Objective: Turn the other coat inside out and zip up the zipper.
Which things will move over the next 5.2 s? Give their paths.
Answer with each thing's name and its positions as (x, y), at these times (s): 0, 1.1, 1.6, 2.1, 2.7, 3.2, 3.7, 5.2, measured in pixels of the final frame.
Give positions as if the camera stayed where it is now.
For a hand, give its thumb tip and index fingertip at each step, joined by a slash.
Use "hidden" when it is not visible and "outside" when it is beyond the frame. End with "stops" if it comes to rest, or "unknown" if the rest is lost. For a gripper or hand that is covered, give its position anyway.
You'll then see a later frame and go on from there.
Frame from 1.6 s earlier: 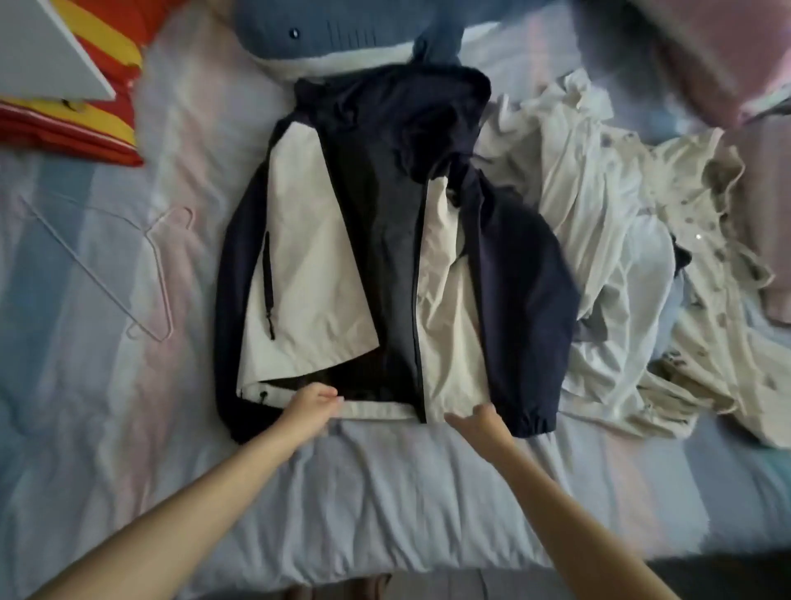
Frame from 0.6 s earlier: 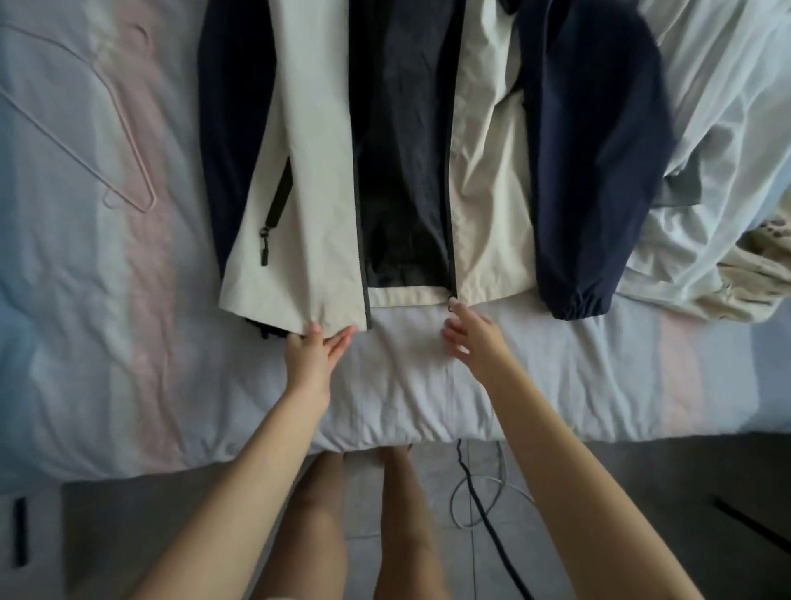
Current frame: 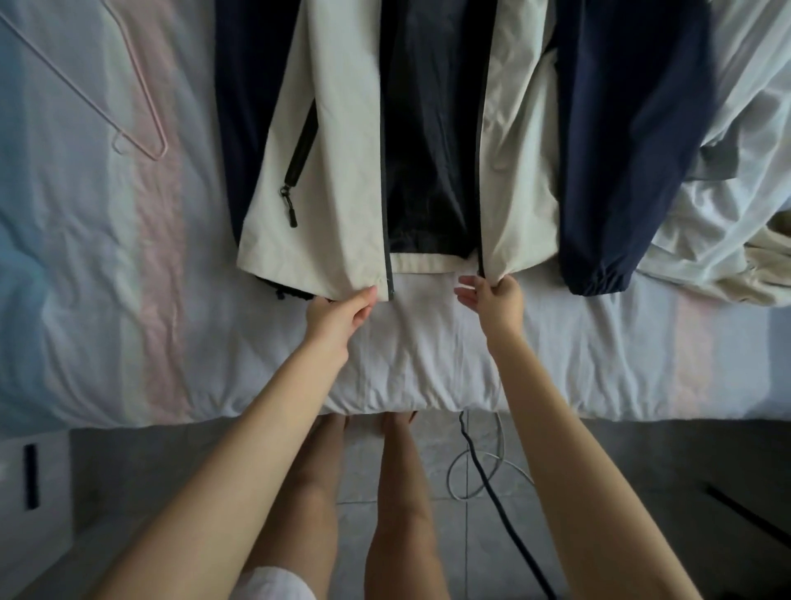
navy and cream hooded jacket: (433, 93) (458, 108) (452, 122) (451, 125) (424, 124) (384, 124) (337, 120) (281, 134)
left hand: (373, 290)/(363, 288) (451, 252)/(452, 250) (445, 251)/(447, 250) (443, 267)/(440, 264) (389, 289)/(385, 285) (341, 320)/(337, 314) (299, 326)/(296, 323) (246, 315)/(241, 327)
right hand: (484, 285)/(477, 278) (464, 272)/(461, 253) (458, 268)/(455, 258) (457, 267)/(455, 269) (425, 316)/(456, 305) (357, 304)/(359, 306) (316, 304)/(320, 304) (259, 299)/(268, 304)

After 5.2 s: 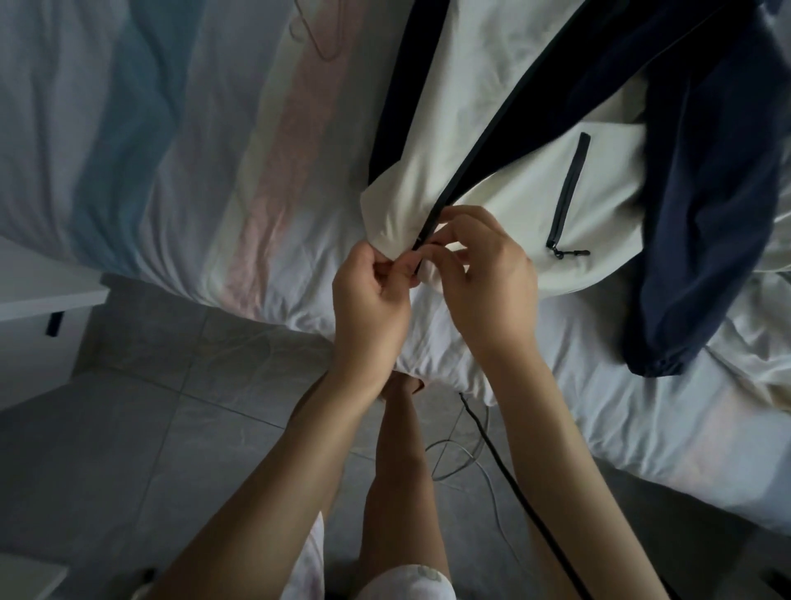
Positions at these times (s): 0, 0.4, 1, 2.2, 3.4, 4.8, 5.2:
navy and cream hooded jacket: (550, 99) (549, 81) (538, 81) (546, 94) (598, 23) (576, 177) (567, 178)
left hand: (413, 250)/(405, 259) (415, 205)/(426, 215) (414, 217)/(415, 231) (413, 234)/(403, 255) (487, 123)/(480, 138) (444, 270)/(448, 267) (441, 261)/(436, 262)
right hand: (431, 240)/(435, 247) (440, 196)/(445, 208) (437, 214)/(432, 222) (447, 217)/(444, 217) (512, 121)/(520, 124) (449, 277)/(435, 290) (441, 285)/(433, 294)

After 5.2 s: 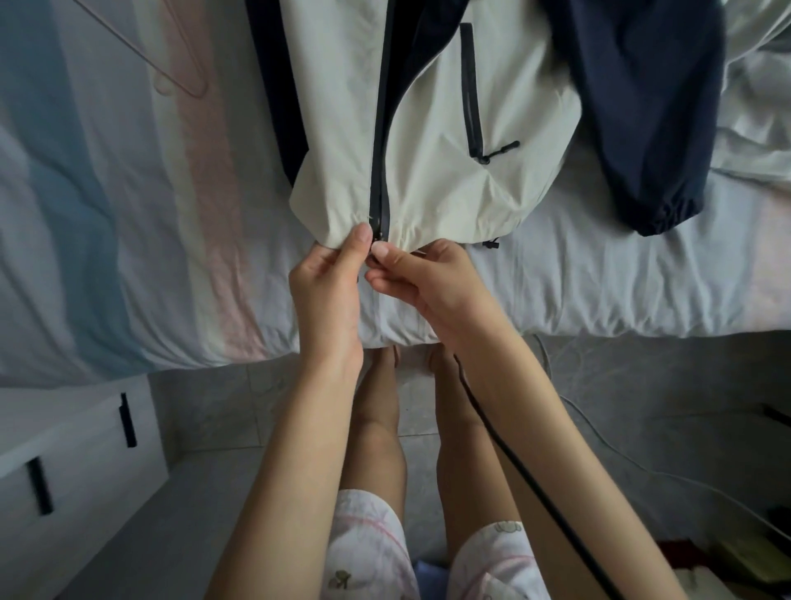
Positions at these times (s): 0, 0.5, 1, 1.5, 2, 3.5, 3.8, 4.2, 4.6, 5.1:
navy and cream hooded jacket: (433, 80) (419, 76) (406, 50) (384, 13) outside outside outside outside outside outside
left hand: (361, 227)/(364, 230) (363, 227)/(360, 215) (359, 225)/(356, 234) (341, 248)/(335, 253) (321, 193)/(319, 196) (298, 136)/(300, 164) (296, 170)/(305, 194) (313, 140)/(312, 159) (343, 204)/(337, 221) (295, 247)/(305, 255)
right hand: (373, 250)/(370, 262) (381, 235)/(371, 246) (380, 221)/(406, 266) (360, 227)/(352, 218) (332, 158)/(346, 155) (309, 114)/(327, 125) (308, 170)/(326, 179) (327, 138)/(339, 152) (371, 100)/(374, 113) (389, 70)/(393, 77)

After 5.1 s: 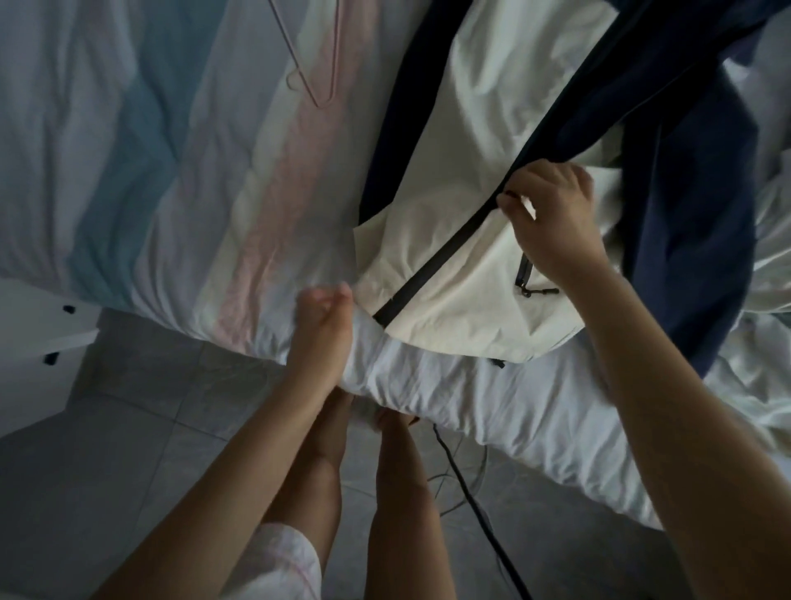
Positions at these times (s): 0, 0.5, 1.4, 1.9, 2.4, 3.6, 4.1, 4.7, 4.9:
navy and cream hooded jacket: (556, 130) (574, 138) (529, 203) (536, 220) (513, 228) (459, 309) hidden hidden hidden
left hand: (349, 287)/(350, 295) (475, 247)/(444, 248) (456, 309)/(431, 298) (440, 355)/(415, 345) (442, 301)/(436, 253) (371, 385)/(368, 384) unknown
right hand: (504, 192)/(502, 196) (501, 217)/(497, 228) (455, 298)/(449, 309) (513, 254)/(512, 257) (474, 267)/(475, 283) (501, 226)/(509, 204) unknown

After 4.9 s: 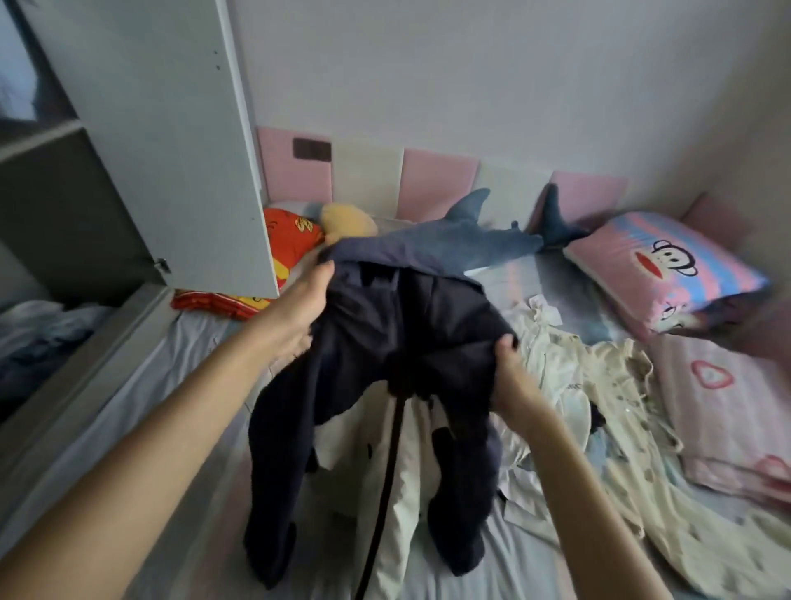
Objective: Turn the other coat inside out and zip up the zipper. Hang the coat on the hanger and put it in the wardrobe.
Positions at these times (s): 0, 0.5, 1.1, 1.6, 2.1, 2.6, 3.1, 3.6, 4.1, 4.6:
navy and cream hooded jacket: (395, 396) (377, 468) (311, 423) (292, 400) (294, 414) (310, 448) (322, 454) (312, 436) (303, 394) (331, 452)
pink wire hanger: (251, 381) (251, 381) (251, 381) (251, 381) (251, 381) (251, 381) (250, 379) (228, 383) (350, 391) (438, 417)
left hand: (333, 256)/(341, 251) (310, 424)/(307, 401) (241, 300)/(243, 281) (187, 319)/(191, 306) (251, 331)/(234, 305) (288, 438)/(295, 432) (283, 408)/(267, 412) (251, 388)/(249, 402) (298, 375)/(275, 391) (316, 411)/(312, 402)
right hand: (504, 314)/(489, 342) (456, 407)/(464, 355) (446, 350)/(434, 346) (448, 334)/(431, 328) (440, 339)/(432, 347) (326, 414)/(327, 389) (337, 428)/(333, 413) (327, 403)/(323, 388) (324, 339)/(334, 343) (449, 401)/(445, 404)

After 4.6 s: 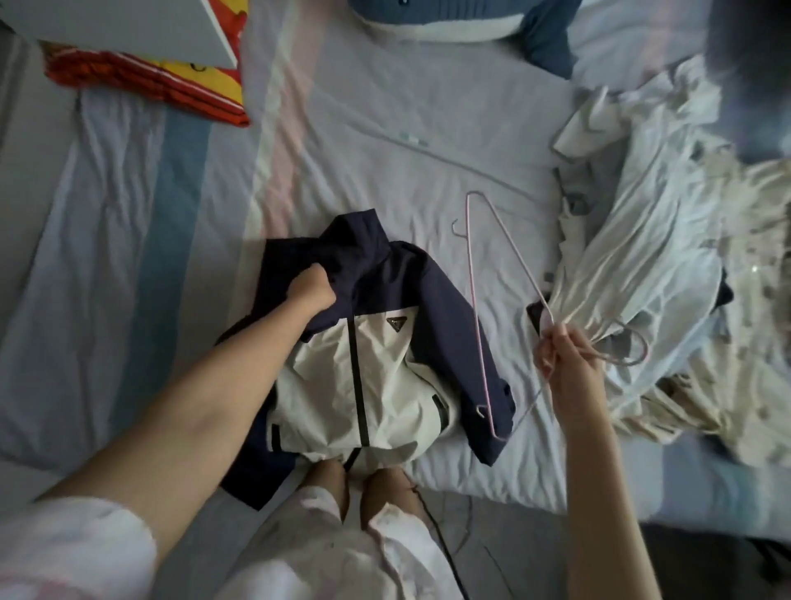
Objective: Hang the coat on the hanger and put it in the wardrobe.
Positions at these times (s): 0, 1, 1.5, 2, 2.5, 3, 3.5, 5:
navy and cream hooded jacket: (356, 346) (299, 376) hidden outside outside outside outside (437, 496)
pink wire hanger: (513, 315) (461, 246) hidden hidden hidden hidden hidden outside
left hand: (330, 294)/(322, 274) (175, 325)/(138, 301) unknown
right hand: (552, 328)/(548, 338) (407, 281)/(417, 260) unknown

